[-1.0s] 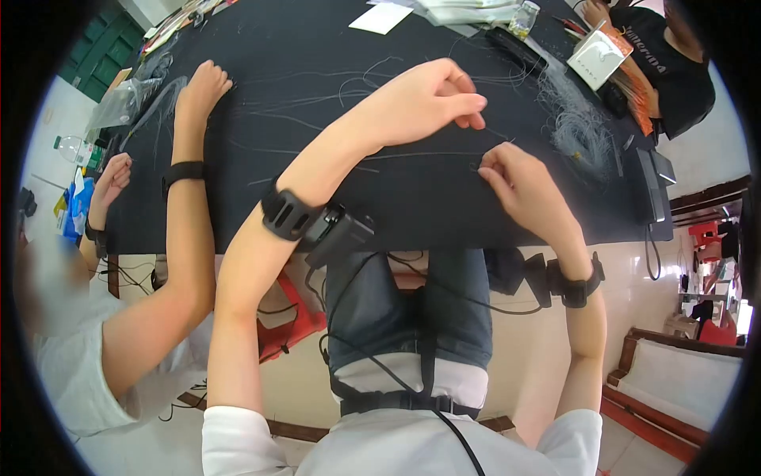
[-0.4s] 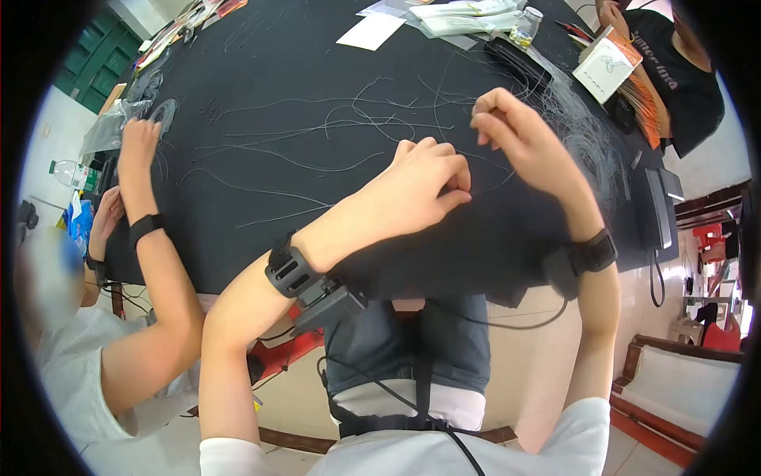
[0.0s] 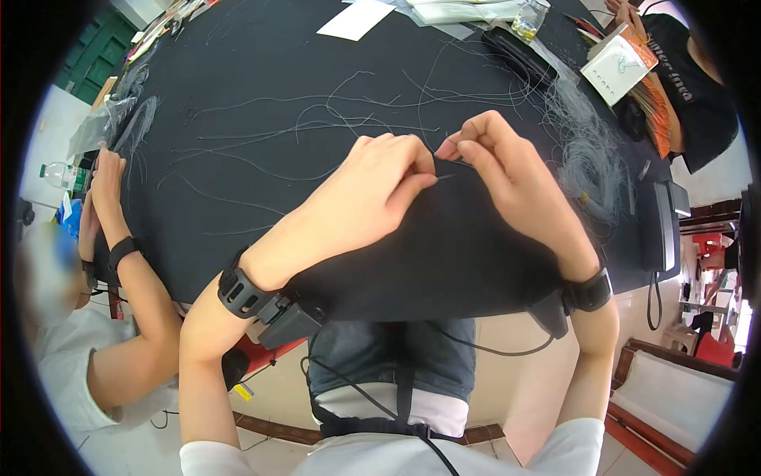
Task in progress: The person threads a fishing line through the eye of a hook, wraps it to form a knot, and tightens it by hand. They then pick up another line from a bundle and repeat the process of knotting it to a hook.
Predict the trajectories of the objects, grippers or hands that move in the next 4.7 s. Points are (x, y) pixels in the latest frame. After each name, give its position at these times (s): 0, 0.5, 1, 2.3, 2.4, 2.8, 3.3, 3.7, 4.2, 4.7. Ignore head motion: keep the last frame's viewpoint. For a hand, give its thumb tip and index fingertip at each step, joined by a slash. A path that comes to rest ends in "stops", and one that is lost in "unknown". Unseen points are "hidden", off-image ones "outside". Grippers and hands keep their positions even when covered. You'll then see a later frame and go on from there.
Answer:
thin translucent fishing line: (264, 228) (260, 229) (263, 226) (493, 164) (492, 163) (502, 168) (500, 156) (400, 274) (405, 284) (407, 285)
small dark fishing hook: (447, 140) (456, 158) (443, 166) (450, 127) (449, 124) (463, 135) (462, 132) (458, 126) (453, 129) (460, 141)
left hand: (425, 183)/(422, 176) (420, 157)/(418, 157) (439, 163)/(439, 169) (426, 116)/(448, 146) (424, 117)/(447, 145) (438, 122)/(462, 147) (437, 123)/(460, 139) (440, 125)/(453, 131) (438, 127)/(452, 141) (448, 138)/(457, 149)
right hand: (466, 142)/(467, 140) (465, 155)/(469, 153) (458, 167)/(460, 162) (409, 242)/(387, 242) (410, 223)/(400, 240) (407, 222)/(390, 227) (404, 206)/(390, 222) (410, 226)/(404, 245) (409, 268)/(424, 287) (419, 290)/(432, 303)

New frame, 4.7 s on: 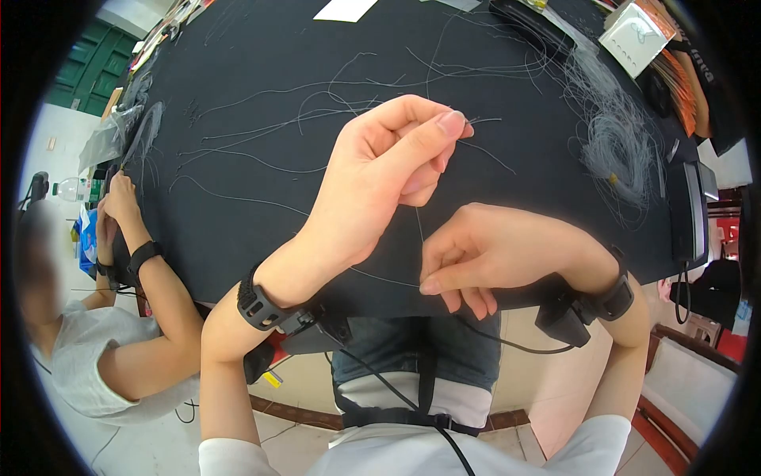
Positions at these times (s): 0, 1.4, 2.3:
thin translucent fishing line: (414, 284) (441, 270) (436, 272)
small dark fishing hook: (466, 120) (454, 126) (423, 111)
left hand: (451, 118)/(464, 129) (445, 123)/(452, 132) (436, 119)/(436, 120)
right hand: (431, 285)/(446, 298) (472, 136)/(461, 120) (496, 121)/(486, 103)

